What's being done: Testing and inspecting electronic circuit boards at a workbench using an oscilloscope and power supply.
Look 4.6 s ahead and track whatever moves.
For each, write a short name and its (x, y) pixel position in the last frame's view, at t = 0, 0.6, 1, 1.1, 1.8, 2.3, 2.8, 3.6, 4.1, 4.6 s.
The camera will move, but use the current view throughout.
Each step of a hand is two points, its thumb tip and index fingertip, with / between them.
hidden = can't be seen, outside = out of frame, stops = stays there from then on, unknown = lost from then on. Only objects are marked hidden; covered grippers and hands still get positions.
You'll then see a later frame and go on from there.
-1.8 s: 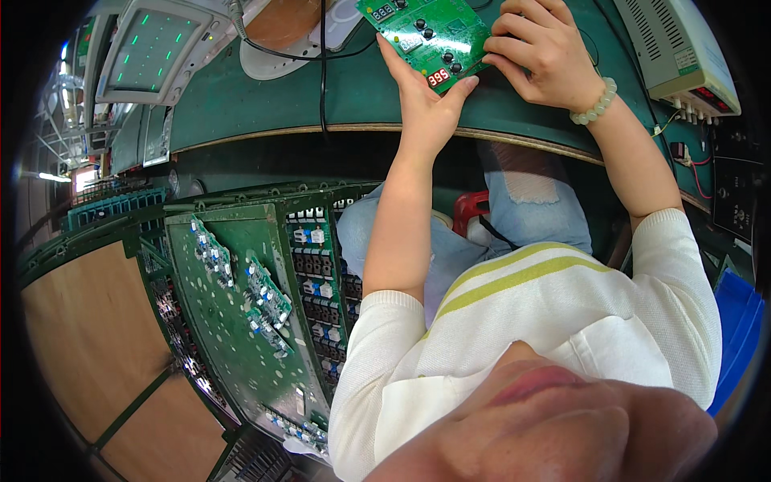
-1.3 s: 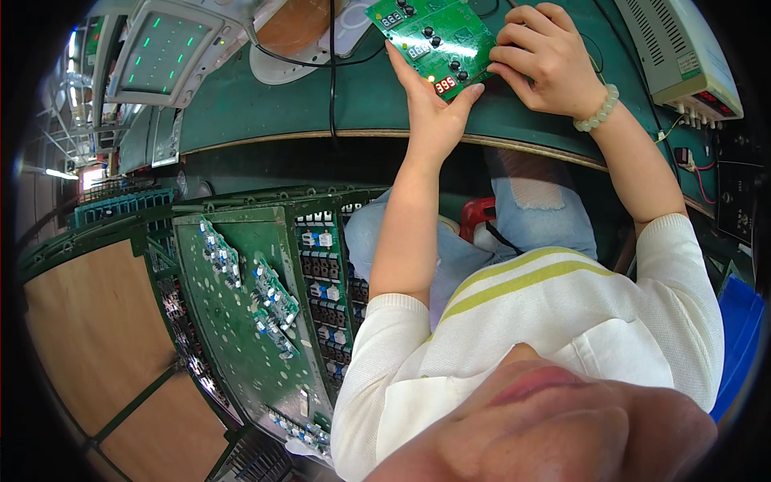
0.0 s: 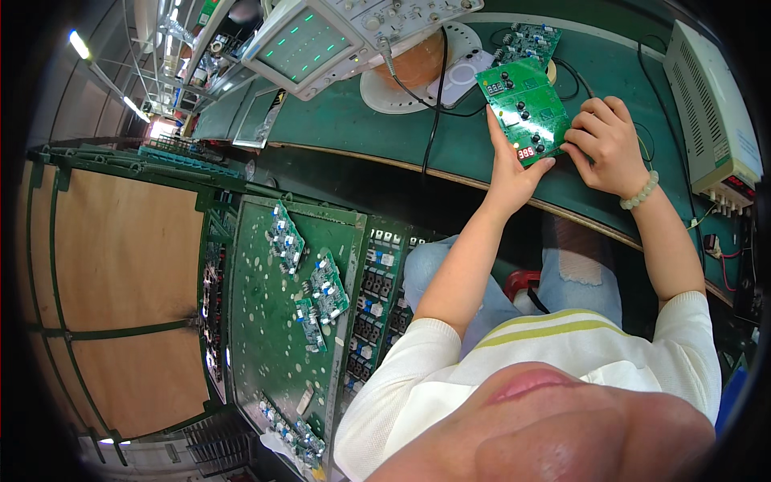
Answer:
large green three-display circuit board: (525, 108) (519, 106) (532, 108) (536, 110) (517, 107) (539, 117) (541, 124) (641, 28) hidden hidden
colored test wires with white connector: (572, 125) (570, 129) (568, 132) (569, 132) (562, 184) stops
left hand: (552, 162)/(490, 103) (530, 134)/(495, 102) (539, 138)/(519, 108) (539, 140)/(525, 111) (526, 140)/(505, 106) (541, 149)/(515, 106) (499, 129)/(518, 110) (499, 118)/(523, 115) (509, 116)/(522, 113) (503, 115)/(508, 103)
right hand: (574, 146)/(577, 140) (573, 130)/(568, 112) (574, 130)/(563, 120) (574, 134)/(561, 122) (575, 134)/(560, 114) (581, 139)/(562, 117) (581, 136)/(564, 120) (684, 77)/(698, 47) unknown

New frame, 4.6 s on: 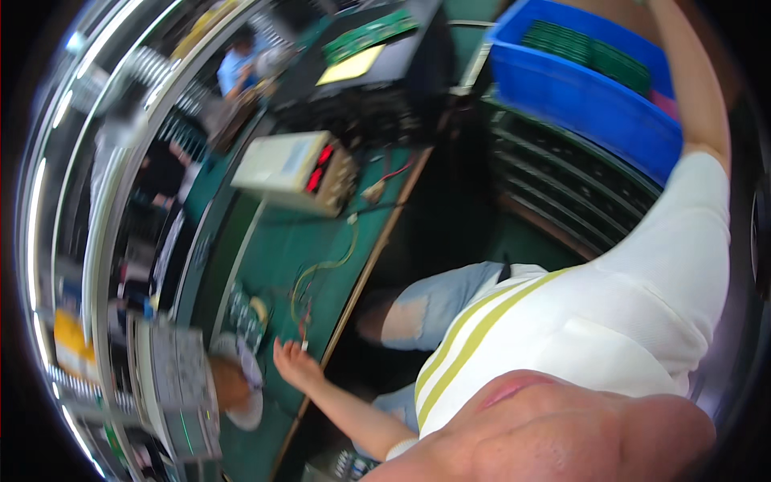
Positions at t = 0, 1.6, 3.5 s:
left hand: (279, 348)/(275, 339) (270, 368)/(269, 359) (257, 479)/(261, 446)

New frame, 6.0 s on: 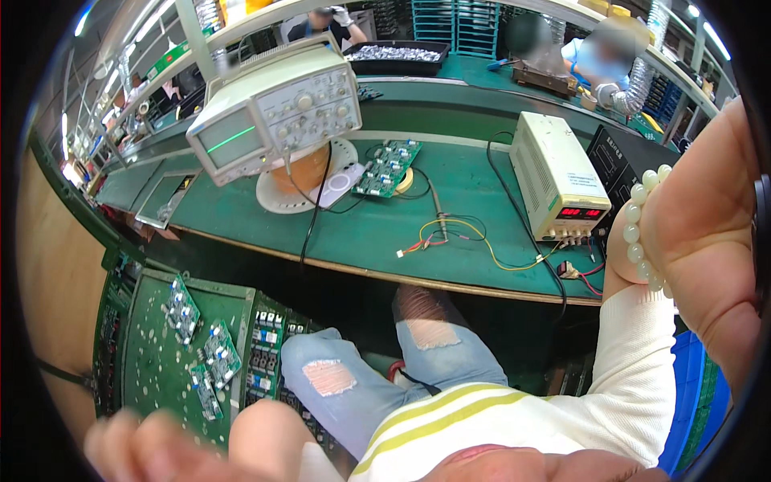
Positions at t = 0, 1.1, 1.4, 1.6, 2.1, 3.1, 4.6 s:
small green single-display circuit board: (205, 393) (205, 393) (205, 393) (205, 393) (205, 393) (391, 208) (409, 229)
black-handled screwdriver: hidden hidden hidden hidden hidden (450, 204) (432, 240)
colored test wires with white connector: (402, 253) (402, 253) (402, 253) (402, 253) (402, 253) (425, 195) (417, 219)

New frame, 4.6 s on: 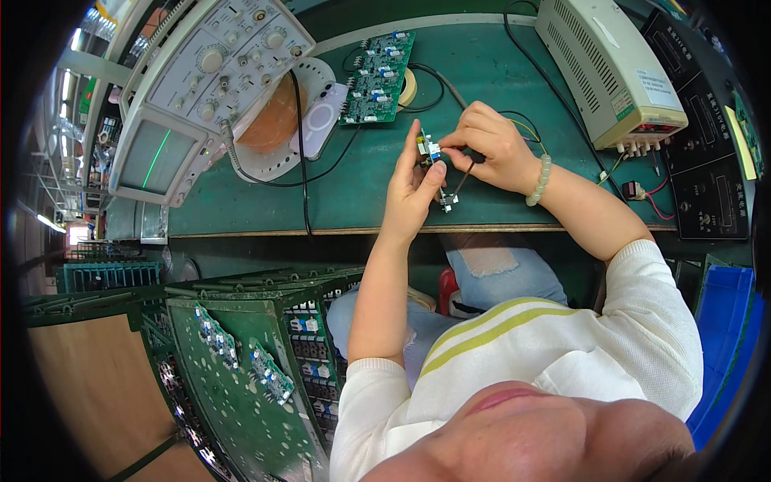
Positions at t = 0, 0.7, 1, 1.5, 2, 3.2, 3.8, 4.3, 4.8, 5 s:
small green single-display circuit board: (434, 166) (385, 163) (386, 162) (404, 175) (410, 183) (416, 140) (423, 144) stops
black-handled screwdriver: (467, 170) (470, 157) (471, 173) (478, 208) (477, 215) (476, 129) (477, 128) (474, 129) (463, 129) (464, 128)
colored test wires with white connector: (441, 148) (435, 143) (432, 163) (429, 182) (429, 190) (460, 117) (461, 118) (462, 119) hidden hidden
left hand: (442, 164)/(416, 124) (377, 153)/(391, 136) (375, 150)/(384, 136) (386, 148)/(385, 132) (385, 153)/(390, 140) (420, 155)/(384, 129) (430, 157)/(398, 134) (431, 155)/(399, 133) (444, 159)/(396, 134) (445, 161)/(396, 134)
right hand: (455, 154)/(452, 145) (451, 149)/(450, 141) (449, 166)/(445, 156) (451, 188)/(438, 176) (456, 195)/(440, 183) (465, 120)/(457, 109) (458, 128)/(447, 108) (455, 129)/(444, 112) (434, 141)/(437, 115) (428, 148)/(441, 117)

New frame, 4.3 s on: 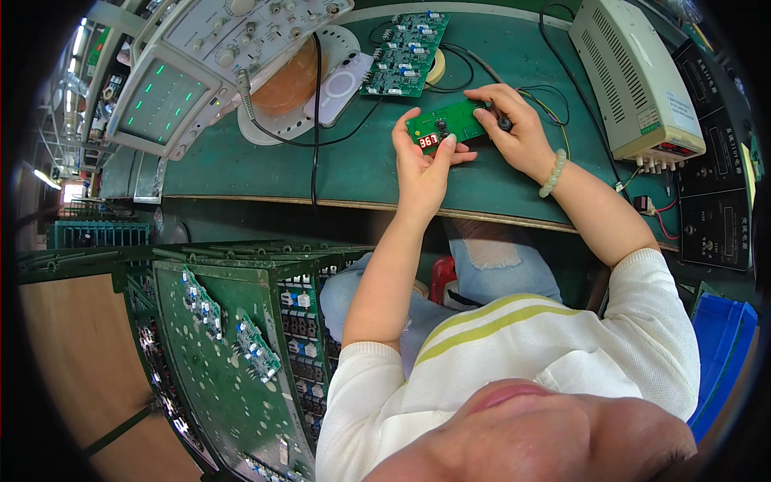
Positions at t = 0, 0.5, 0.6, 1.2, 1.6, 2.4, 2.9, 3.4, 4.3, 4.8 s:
small green single-display circuit board: (447, 125) (447, 127) (450, 128) (452, 126) (451, 125) (451, 126) (451, 127) (451, 123) (432, 114) (435, 115)
black-handled screwdriver: (500, 118) (490, 116) (490, 115) (493, 112) (493, 112) (491, 112) (492, 113) (489, 112) (465, 130) (465, 132)
colored test wires with white connector: (489, 106) hidden hidden hidden hidden hidden hidden hidden (477, 94) (478, 94)
left hand: (454, 137)/(422, 110) (465, 143)/(419, 111) (466, 145)/(419, 111) (465, 145)/(422, 109) (464, 145)/(422, 109) (458, 143)/(419, 110) (461, 143)/(418, 107) (461, 143)/(424, 108) (443, 136)/(407, 106) (444, 136)/(410, 106)
right hand: (481, 115)/(472, 96) (458, 123)/(465, 98) stops

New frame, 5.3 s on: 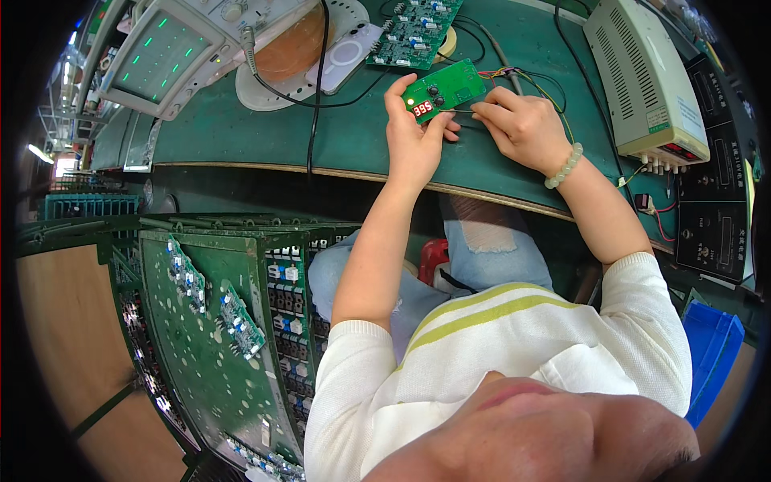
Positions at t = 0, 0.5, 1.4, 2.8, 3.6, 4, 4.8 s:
small green single-display circuit board: (443, 90) (443, 89) (446, 91) (465, 97) (462, 105) (424, 78) (520, 71)
black-handled screwdriver: (471, 111) (471, 110) (472, 113) (534, 84) (529, 92) (531, 89) (611, 83)
colored test wires with white connector: (488, 75) (488, 72) (490, 75) (500, 81) (493, 93) (487, 94) (498, 118)
left hand: (449, 114)/(417, 80) (449, 111)/(416, 78) (452, 115)/(419, 79) (470, 123)/(441, 82) (458, 131)/(451, 89) (442, 108)/(405, 71) (468, 112)/(414, 65)
right hand: (484, 121)/(485, 113) (483, 119)/(486, 112) (485, 119)/(484, 114) (509, 89)/(494, 67) (503, 94)/(487, 81) (497, 91)/(479, 77) (573, 74)/(570, 63)

